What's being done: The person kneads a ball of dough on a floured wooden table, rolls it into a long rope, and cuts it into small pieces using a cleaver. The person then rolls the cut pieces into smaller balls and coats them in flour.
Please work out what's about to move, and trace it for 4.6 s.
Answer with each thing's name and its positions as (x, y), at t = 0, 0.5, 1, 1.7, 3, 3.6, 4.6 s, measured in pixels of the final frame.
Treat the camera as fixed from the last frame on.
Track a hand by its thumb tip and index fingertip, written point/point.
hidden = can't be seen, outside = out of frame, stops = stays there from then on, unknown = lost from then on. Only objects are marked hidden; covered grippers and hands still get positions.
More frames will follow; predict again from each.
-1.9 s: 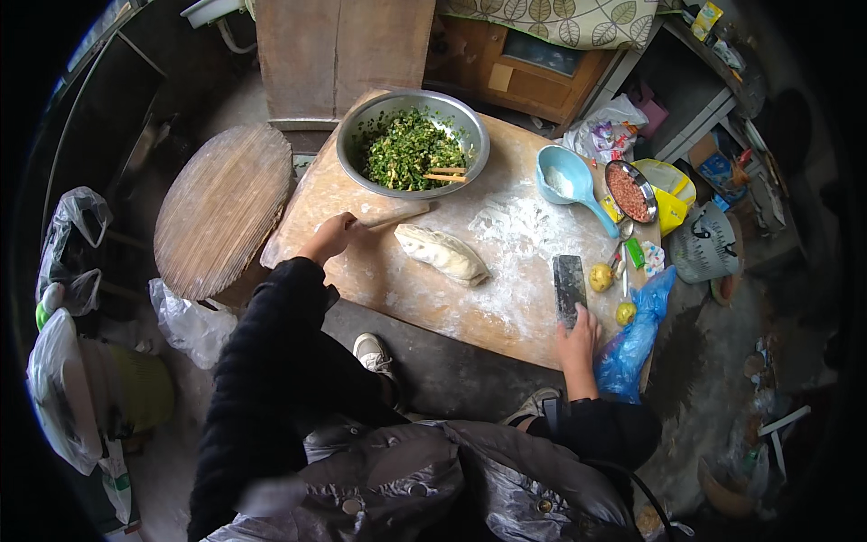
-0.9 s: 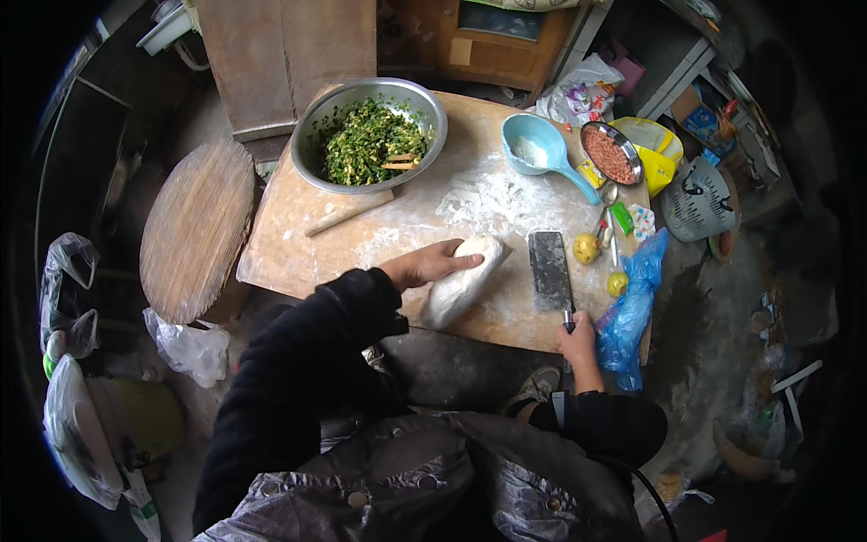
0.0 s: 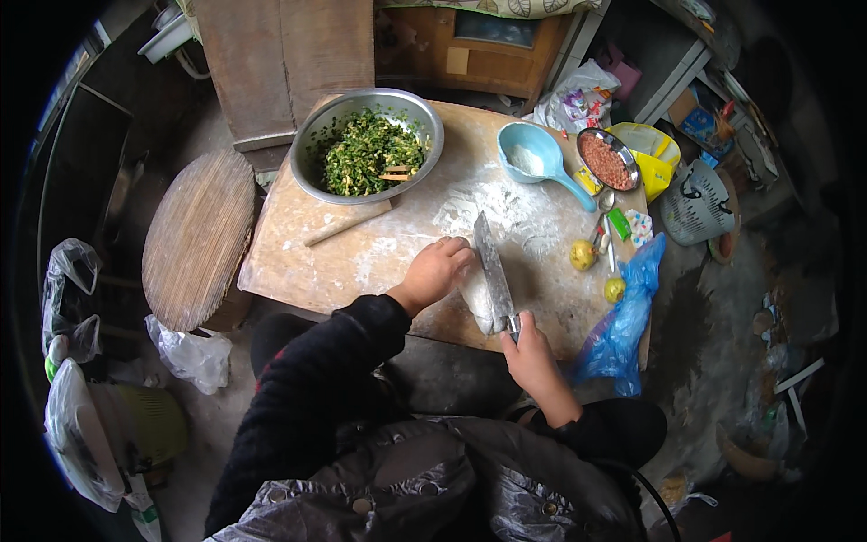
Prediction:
steel cleaver: (494, 275) (482, 266) (477, 253) (492, 298) (564, 279) (555, 280) (560, 274)
main length of dough: (478, 291) (482, 292) (481, 292) (477, 295) (452, 286) (407, 246) (402, 245)
round yellow fruit: (583, 255) (583, 255) (583, 255) (583, 255) (583, 255) (583, 255) (627, 243)
left hand: (463, 270)/(472, 257) (461, 273)/(471, 258) (452, 284)/(453, 275) (450, 286)/(452, 272) (467, 297)/(454, 254) (408, 233)/(414, 226) (419, 218)/(419, 215)
right hand: (501, 333)/(518, 317) (500, 321)/(512, 299) (500, 303)/(511, 281) (517, 354)/(527, 332) (577, 328)/(591, 311) (569, 314)/(580, 301) (613, 247)/(638, 238)

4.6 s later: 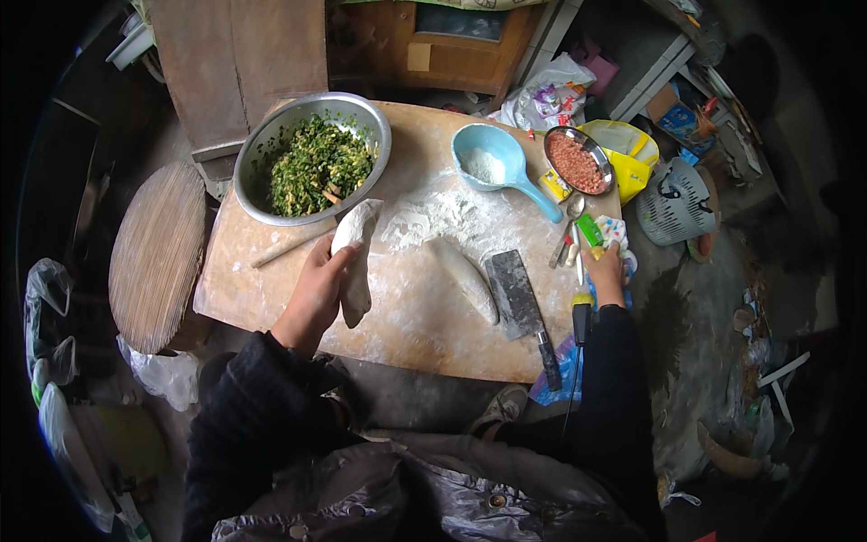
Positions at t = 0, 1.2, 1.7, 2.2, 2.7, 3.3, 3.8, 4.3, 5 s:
steel cleaver: (516, 298) (550, 278) stops
main length of dough: (354, 260) (347, 268) (425, 285) (416, 292) (420, 284) (438, 307) (431, 304) (429, 298) (439, 312)
left hand: (356, 243)/(361, 235) (348, 250)/(349, 239) (413, 321)/(402, 269) (421, 333)/(427, 317) (427, 326)/(427, 291) (429, 342)/(431, 319) (435, 346)/(436, 330) (431, 333)/(421, 303) (426, 338)/(419, 316)
right hand: (583, 255)/(611, 245) (546, 305)/(565, 290) (433, 254)/(431, 250) (412, 273)/(403, 263) (421, 284)/(421, 250) (451, 248)/(452, 243) (460, 250)/(451, 247) (443, 257)/(431, 246) (477, 247)/(471, 266)

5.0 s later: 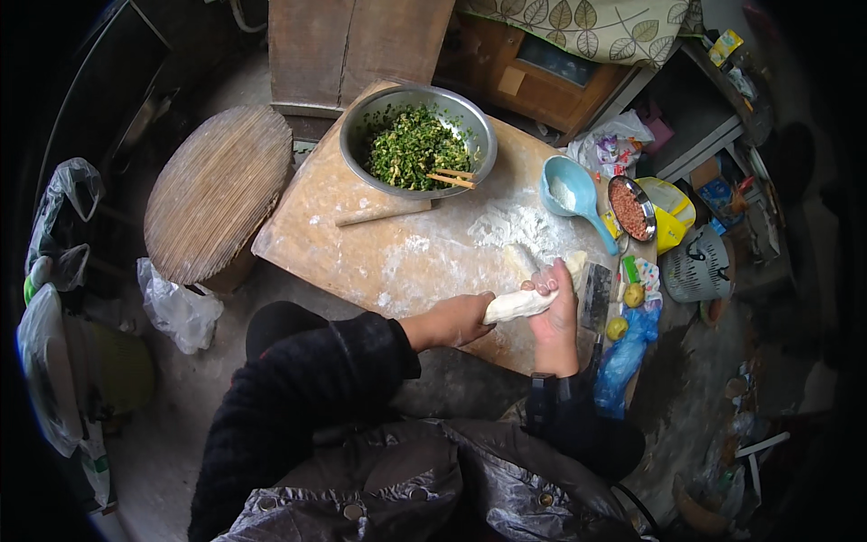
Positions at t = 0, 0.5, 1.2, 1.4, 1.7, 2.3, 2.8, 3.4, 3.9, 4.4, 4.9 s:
main length of dough: (515, 305) (470, 299) (457, 316) (459, 312) (478, 302) (503, 303) (459, 310) (456, 271) (451, 314) (446, 312) (457, 296)
left hand: (493, 327)/(489, 307) (452, 308)/(455, 275) (470, 314)/(494, 279) (467, 310)/(473, 291) (475, 290)/(471, 288) (516, 280)/(511, 261) (471, 362)/(482, 320) (474, 279)/(482, 239) (456, 344)/(453, 299) (444, 323)/(440, 281) (441, 280)/(426, 247)
right hand: (564, 256)/(555, 270) (519, 281)/(521, 281) (464, 331)/(458, 316) (476, 319)/(479, 316) (485, 313)/(486, 310) (540, 272)/(529, 278) (488, 315)/(496, 292) (452, 249)/(471, 219) (450, 328)/(476, 293) (459, 324)/(470, 288) (478, 286)/(497, 258)

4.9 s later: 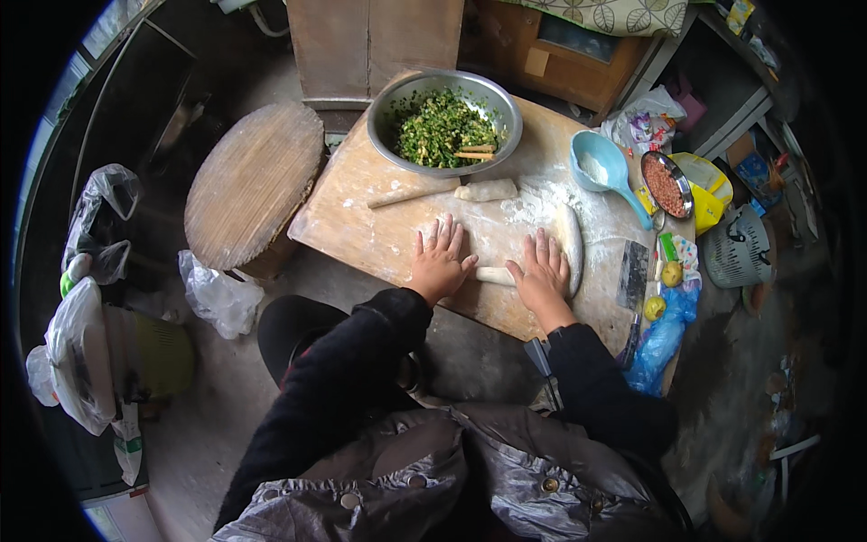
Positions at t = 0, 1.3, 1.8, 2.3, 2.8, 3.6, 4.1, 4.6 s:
main length of dough: (490, 275) (483, 291) (483, 291) (483, 291) (475, 274) (469, 287) (478, 268) (473, 282)
left hand: (474, 258)/(458, 226) outside (454, 121)/(450, 109) (395, 134)/(420, 132) (516, 282)/(516, 252) (486, 324)/(485, 272) (464, 243)/(450, 212) (523, 315)/(519, 275)
right hand: (511, 264)/(530, 236) (422, 386)/(429, 354) (429, 344)/(435, 342) (462, 319)/(462, 313) (503, 266)/(514, 243) (486, 299)/(498, 262) (500, 259)/(512, 225) (541, 255)/(539, 232)

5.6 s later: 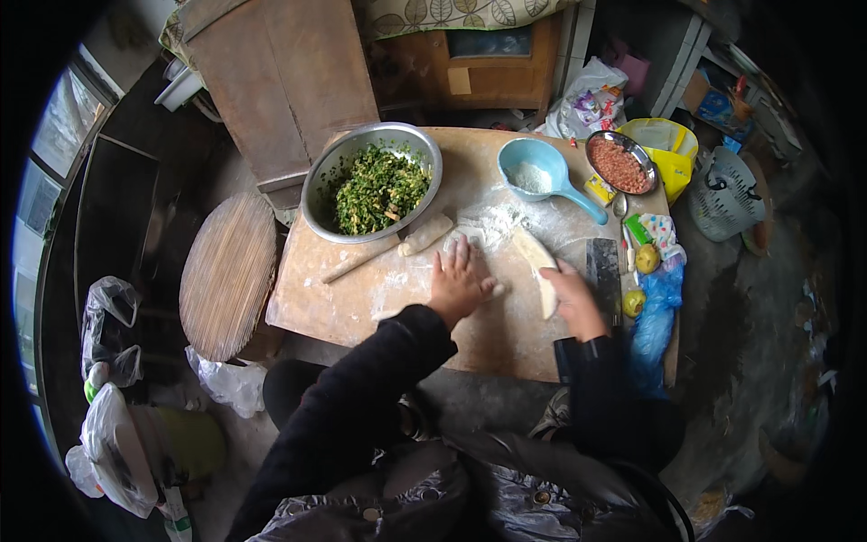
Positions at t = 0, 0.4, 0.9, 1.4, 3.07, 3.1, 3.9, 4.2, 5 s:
main length of dough: (442, 301) (440, 332) (443, 311) (438, 273) (442, 303) (444, 306) (438, 328) (434, 303) (443, 308)
curved strip of dough: (540, 268) (565, 239) (561, 253) stops
left hand: (499, 282)/(472, 243) (498, 375)/(501, 328) (495, 330)/(475, 291) (496, 274)/(479, 236) (514, 305)/(488, 263) (519, 323)/(495, 277) (482, 360)/(477, 322) (464, 301)/(455, 265) (431, 303)/(417, 272)
right hand: (538, 270)/(539, 259) (563, 250)/(580, 230) (467, 284)/(468, 270) (533, 280)/(536, 267) (538, 323)/(542, 306) (536, 324)/(540, 307) (466, 348)/(478, 314) (450, 293)/(466, 260) (476, 306)/(484, 272)

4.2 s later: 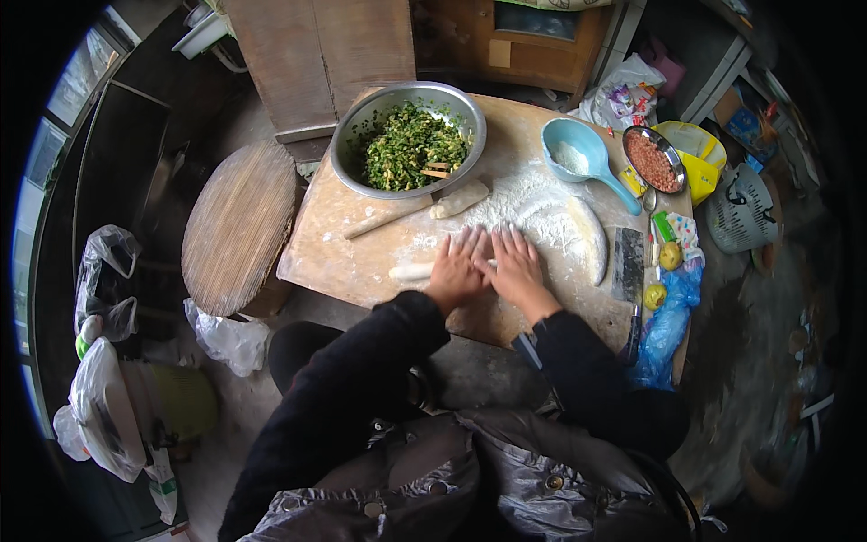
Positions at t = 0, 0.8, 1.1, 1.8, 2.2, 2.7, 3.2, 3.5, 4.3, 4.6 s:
steel cleaver: (627, 268) (627, 268) (627, 268) (627, 279) (539, 297) (534, 289) (526, 296) (532, 288) (521, 290) (510, 304)
main length of dough: (458, 271) (468, 277) (460, 279) (458, 285) (454, 288) (453, 290) (455, 293) (453, 295) (443, 293) (441, 293)
left hand: (490, 272)/(484, 234) (457, 271)/(445, 237) (481, 288)/(484, 271) (495, 291)/(500, 277) (494, 291)/(503, 277) (504, 294)/(506, 281) (502, 295)/(508, 284) (500, 301)/(504, 287) (487, 291)/(492, 279) (488, 292)/(494, 281)
right hand: (477, 262)/(495, 231) (503, 278)/(513, 245) (629, 310)/(645, 302) (614, 319)/(625, 309) (541, 344)/(551, 324) (551, 339)/(552, 332) (539, 336)/(544, 334) (546, 328)/(549, 326) (539, 331)/(542, 328) (527, 344)/(533, 343)

